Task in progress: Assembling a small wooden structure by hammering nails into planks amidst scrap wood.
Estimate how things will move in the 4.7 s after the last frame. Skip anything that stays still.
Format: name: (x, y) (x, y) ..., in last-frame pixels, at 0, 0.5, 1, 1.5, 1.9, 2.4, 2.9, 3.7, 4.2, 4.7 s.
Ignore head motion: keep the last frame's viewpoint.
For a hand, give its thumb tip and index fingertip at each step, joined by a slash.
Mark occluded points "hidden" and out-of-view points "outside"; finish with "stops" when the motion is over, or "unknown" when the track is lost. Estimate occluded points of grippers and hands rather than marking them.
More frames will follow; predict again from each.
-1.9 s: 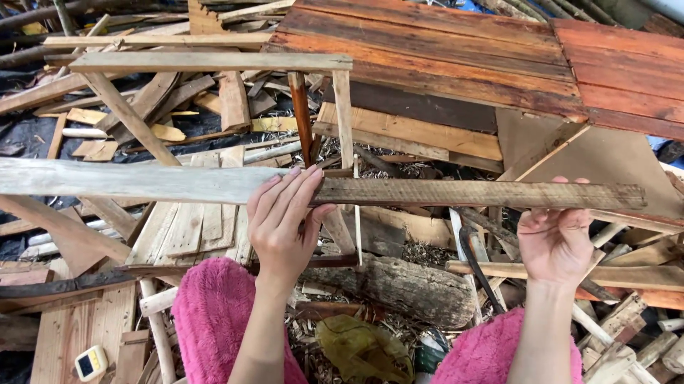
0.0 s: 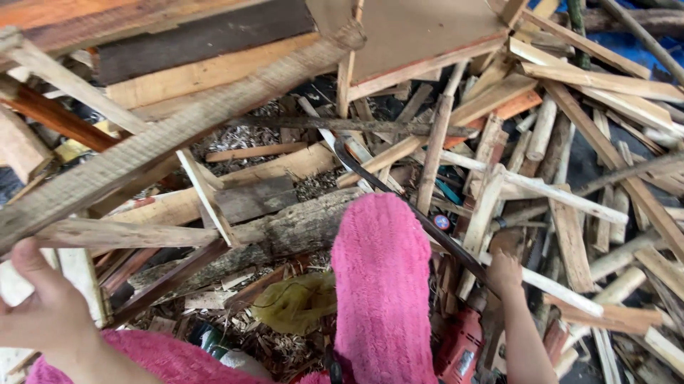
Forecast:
pale H-shaped wooden leg frame: (484, 213) (516, 188) (554, 97) (374, 129) (348, 140) (346, 145) (334, 129) (312, 145) (317, 157) (310, 149)
long rough brown plank: (182, 130) (170, 133) (161, 134) (129, 169) (116, 159) (118, 156) (131, 161) (160, 132) (134, 144) (122, 152)
left hand: (19, 238)/(7, 248) outside outside outside outside outside outside (317, 78)/(294, 56) (292, 69)/(280, 36) (291, 77)/(274, 39)
right hand: (495, 267)/(495, 258) (553, 240)/(551, 236) (584, 176)/(586, 139) (392, 149)/(390, 148) (367, 158)/(363, 157) (392, 142)/(393, 143) (360, 148)/(353, 142) (333, 153)/(339, 116) (315, 155)/(319, 128) (309, 157)/(314, 134)

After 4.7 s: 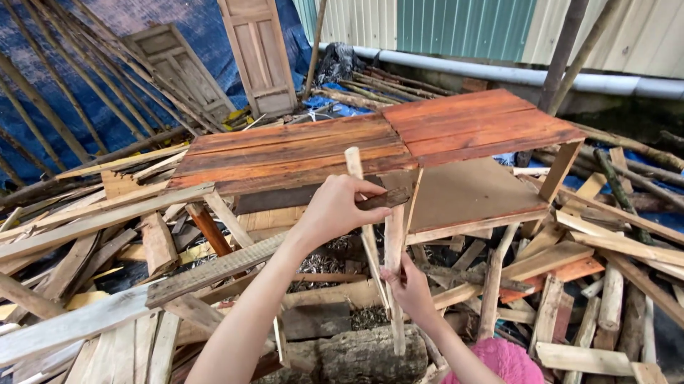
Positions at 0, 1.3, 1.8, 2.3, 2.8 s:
pale H-shaped wooden leg frame: (385, 267) (386, 264) (391, 253) (397, 242) (396, 257)
long rough brown plank: (280, 245) (282, 238) (298, 240) (312, 243) (303, 244)
left hand: (384, 215)/(376, 194) (399, 207)/(407, 188) (406, 203)/(413, 188) (413, 221)/(418, 199) (407, 223)/(414, 195)
right hand: (382, 273)/(389, 255) (379, 264)/(390, 244) (382, 236)/(387, 245) (388, 243)/(392, 249) (402, 233)/(436, 198)

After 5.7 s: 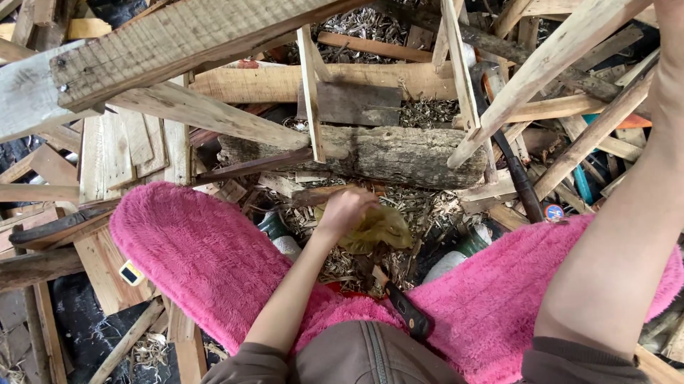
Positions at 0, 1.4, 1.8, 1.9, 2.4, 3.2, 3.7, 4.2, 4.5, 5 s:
pale H-shaped wooden leg frame: hidden hidden hidden hidden (461, 62) (474, 59) (510, 50) (527, 58) (541, 48) (476, 82)
long rough brown plank: hidden hidden hidden hidden (203, 10) outside outside outside outside outside
yellow plastic bag: (372, 226) (367, 218) (363, 224) (362, 224) (361, 214) (362, 251) stops
left hand: (373, 202)/(372, 204) (368, 225)/(364, 228) (353, 238)/(350, 239) (355, 239)/(352, 239) (363, 228)/(361, 237) (395, 205)/(428, 159) (589, 50)/(589, 40) outside outside outside

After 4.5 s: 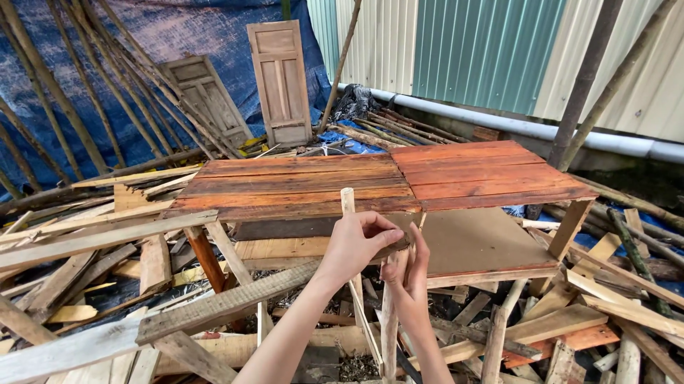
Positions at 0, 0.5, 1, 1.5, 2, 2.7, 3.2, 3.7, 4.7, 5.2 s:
pale H-shaped wooden leg frame: (376, 315) (363, 329) (385, 314) (381, 313) (371, 307) (375, 300) (381, 314) stops
long rough brown plank: (278, 284) (281, 290) (282, 282) (293, 281) (292, 279) (296, 274) (286, 281) (281, 286) stops
left hand: (396, 236)/(394, 236) (395, 238)/(394, 239) (396, 236)/(396, 231) (396, 235)/(396, 229) (394, 231)/(392, 229) (395, 226)/(392, 227) (395, 225)/(396, 218) (389, 222)/(384, 226) (397, 232)/(394, 233) (397, 233)/(396, 234)
right hand: (386, 264)/(409, 226) (383, 261)/(387, 253) (385, 255)/(399, 240) (388, 242)/(398, 239) (383, 243)/(396, 226) (387, 236)/(414, 215) (391, 252)/(408, 225) (387, 259)/(403, 233) (387, 260)/(406, 237) (390, 258)/(409, 236)

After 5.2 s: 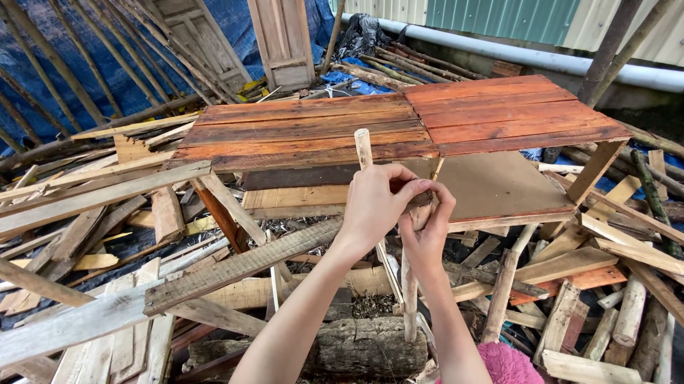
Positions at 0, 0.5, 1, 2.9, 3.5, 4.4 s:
pale H-shaped wooden leg frame: (395, 267) (395, 270) (387, 270) (373, 273) (359, 260) (373, 276)
long rough brown plank: (291, 244) (291, 246) (309, 244) (298, 246) (315, 233) (305, 235)
claw hammer with black grip: hidden hidden hidden hidden outside (560, 337)
left hand: (424, 185)/(421, 185) (427, 188)/(424, 186) (429, 190)/(424, 196) (425, 191)/(421, 192) (428, 181)/(418, 186) (440, 178)/(432, 184)
right hand: (409, 212)/(432, 187) (410, 216)/(431, 189) (403, 218)/(450, 185) unknown

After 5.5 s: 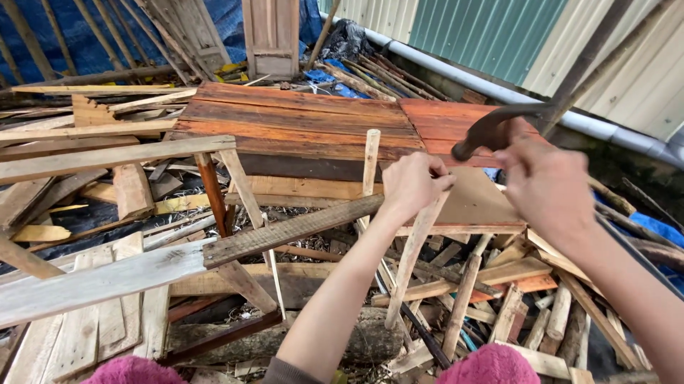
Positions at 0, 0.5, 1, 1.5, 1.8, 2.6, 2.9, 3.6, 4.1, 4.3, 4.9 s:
claw hammer with black grip: (545, 171) (532, 173) (537, 172) (529, 178) (529, 181) (539, 173) (531, 163) (539, 175) (521, 177) stops
left hand: (448, 180)/(440, 183) (447, 183)/(439, 184) (446, 180)/(438, 186) (448, 182)/(440, 187) (448, 182)/(438, 187) (446, 183)/(438, 187) (446, 183)/(438, 187) (421, 194)/(411, 177) (405, 186)/(402, 186) stops
right hand: (509, 156)/(513, 126) (497, 165)/(498, 160) (507, 163)/(509, 143) (499, 161)/(496, 144) (498, 165)/(500, 147) (509, 159)/(508, 151) (502, 151)/(501, 141) (507, 164)/(508, 137) (486, 165)/(489, 151) (488, 159)/(488, 139) (498, 149)/(492, 128)

